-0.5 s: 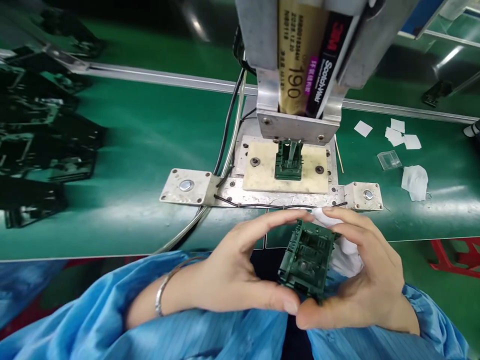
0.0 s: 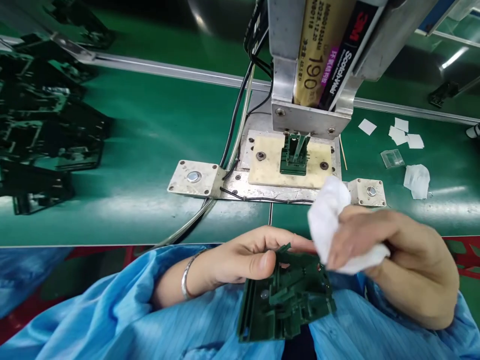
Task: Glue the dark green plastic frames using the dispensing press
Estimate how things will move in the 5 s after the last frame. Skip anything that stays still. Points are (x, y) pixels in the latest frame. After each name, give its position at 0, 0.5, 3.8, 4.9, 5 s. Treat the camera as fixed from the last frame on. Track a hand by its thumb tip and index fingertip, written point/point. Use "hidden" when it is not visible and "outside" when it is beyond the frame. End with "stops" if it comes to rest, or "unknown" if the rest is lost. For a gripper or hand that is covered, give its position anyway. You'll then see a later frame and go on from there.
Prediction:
white wiping cloth: (335, 228) (296, 251) (380, 189) (389, 191) (390, 193)
left hand: (280, 265)/(324, 262) (288, 273)/(296, 266) unknown
right hand: (348, 260)/(332, 282) (282, 256)/(280, 259) (391, 179)/(384, 176) (399, 182)/(394, 179) (399, 183)/(396, 180)

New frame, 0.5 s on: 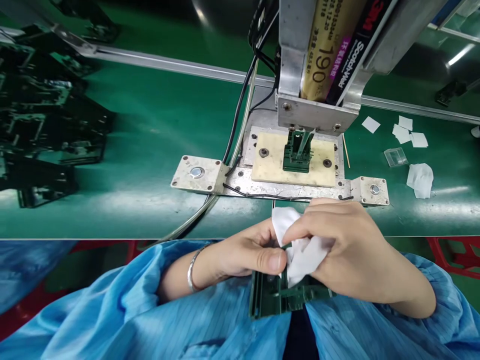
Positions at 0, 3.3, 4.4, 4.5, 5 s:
white wiping cloth: (300, 247) (382, 187) (391, 190) stops
right hand: (286, 252)/(284, 254) (393, 177)/(386, 174) (402, 180)/(397, 178) (402, 181)/(398, 178) (399, 185)/(392, 182)

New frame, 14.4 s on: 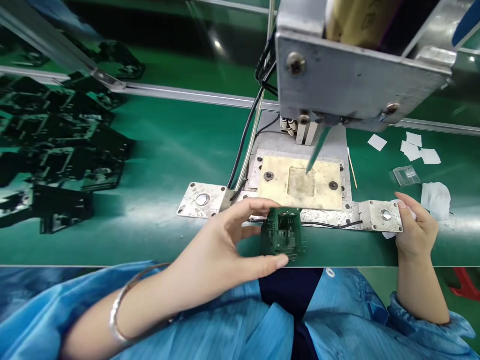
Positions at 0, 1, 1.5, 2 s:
dark green plastic frame: (282, 234) (303, 175) stops
left hand: (281, 233)/(269, 202) (307, 185)/(307, 162) (283, 201)/(276, 142) (215, 190)/(213, 178)

